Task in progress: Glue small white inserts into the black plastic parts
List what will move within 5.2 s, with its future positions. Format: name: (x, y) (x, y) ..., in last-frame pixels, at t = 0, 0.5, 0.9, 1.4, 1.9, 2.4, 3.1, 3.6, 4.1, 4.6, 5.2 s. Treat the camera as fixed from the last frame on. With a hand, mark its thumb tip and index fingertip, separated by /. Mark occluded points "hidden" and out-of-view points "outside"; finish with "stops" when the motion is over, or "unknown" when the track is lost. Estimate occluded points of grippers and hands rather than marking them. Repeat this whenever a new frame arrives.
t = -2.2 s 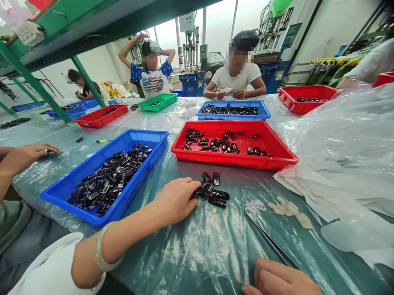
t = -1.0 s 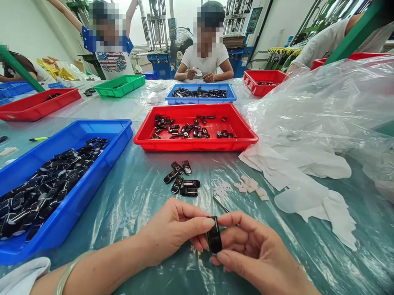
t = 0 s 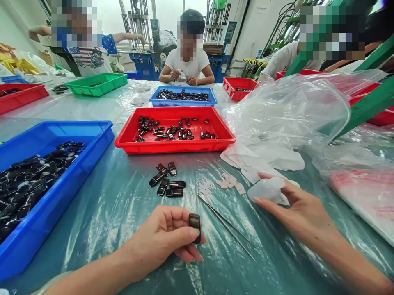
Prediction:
black plastic part: (195, 228) (198, 235) (200, 240) (200, 241) (200, 242) (201, 242) (201, 244) (202, 246) (197, 244) (195, 234) (196, 237)
translucent white glue bottle: (245, 200) (222, 208) (221, 213) (220, 216) (221, 219) (221, 219) (216, 219) (218, 215) (231, 199) (241, 182) (257, 175)
left hand: (207, 229)/(202, 235) (208, 250)/(206, 248) (207, 254)/(208, 256) (206, 255)/(205, 260) (207, 255)/(207, 260) (208, 256)/(208, 261) (209, 259)/(205, 266) (209, 261)/(212, 261) (205, 261)/(210, 250) (202, 246)/(204, 251) (206, 250)/(206, 248)

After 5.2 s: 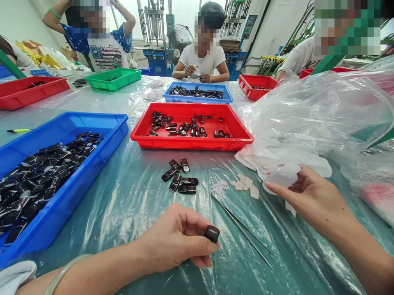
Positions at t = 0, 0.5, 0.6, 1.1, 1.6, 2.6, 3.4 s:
black plastic part: (212, 235) (210, 242) (210, 241) (210, 234) (204, 245) (207, 261) (203, 235)
small white oval insert: hidden hidden hidden hidden hidden (253, 198) (237, 217)
left hand: (224, 250)/(222, 248) (219, 258)/(227, 246) (220, 256)/(225, 243) (210, 215)/(224, 235) (208, 252)/(231, 247) (202, 273)/(247, 267) (224, 258)/(218, 241)
right hand: (264, 181)/(270, 173) (268, 183)/(279, 160) (274, 182)/(286, 155) (263, 196)/(260, 198) (254, 197)/(253, 199) (254, 199)/(257, 205) (237, 218)/(238, 224)

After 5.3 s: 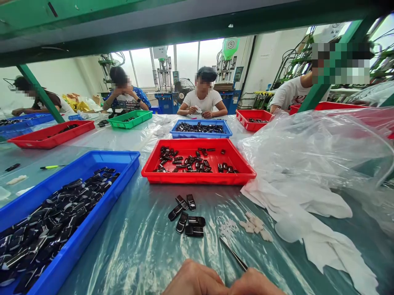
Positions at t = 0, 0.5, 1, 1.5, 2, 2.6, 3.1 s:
small white oval insert: hidden hidden outside (230, 288) outside outside outside

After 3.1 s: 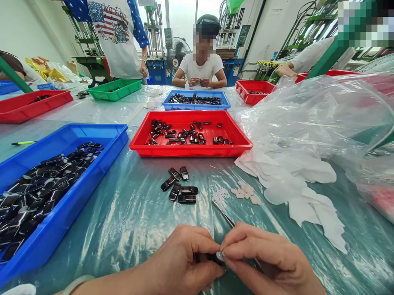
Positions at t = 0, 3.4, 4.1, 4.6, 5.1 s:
black plastic part: (168, 184) (165, 180) (226, 242) (217, 238) (226, 250)
translucent white glue bottle: (279, 193) (279, 193) (279, 193) (279, 193) (293, 203)
left hand: (221, 271)/(232, 286) (169, 183)/(169, 189) (233, 228)/(238, 241) (227, 230)/(222, 234) (238, 248)/(232, 247)

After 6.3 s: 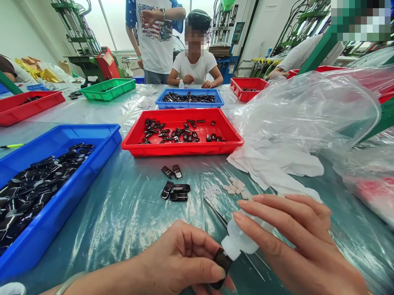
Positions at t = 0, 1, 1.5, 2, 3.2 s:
black plastic part: (220, 268) (220, 271) (216, 257) (209, 243) (209, 252)
translucent white glue bottle: (245, 234) (247, 236) (262, 189) (265, 182) (263, 184)
left hand: (229, 273)/(235, 281) (232, 275)/(238, 283) (230, 274)/(232, 264) (210, 223)/(217, 244) (219, 267)/(227, 261)
right hand: (263, 230)/(236, 221) (264, 238)/(236, 225) (254, 195)/(253, 182) (253, 186)/(257, 180) (246, 199)/(246, 204)

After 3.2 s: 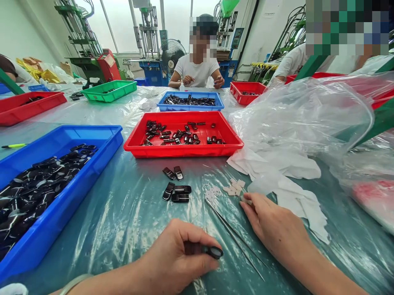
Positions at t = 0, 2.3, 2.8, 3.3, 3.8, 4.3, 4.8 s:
translucent white glue bottle: (262, 186) (262, 186) (262, 186) (264, 186) (246, 218) (249, 210) (269, 184)
small white oval insert: (244, 199) (212, 246) stops
left hand: (221, 266)/(228, 261) (218, 260)/(222, 271) (215, 260)/(212, 267) (218, 263)/(213, 265) (213, 261)/(218, 261) (214, 260)/(219, 258) (213, 262)/(217, 266)

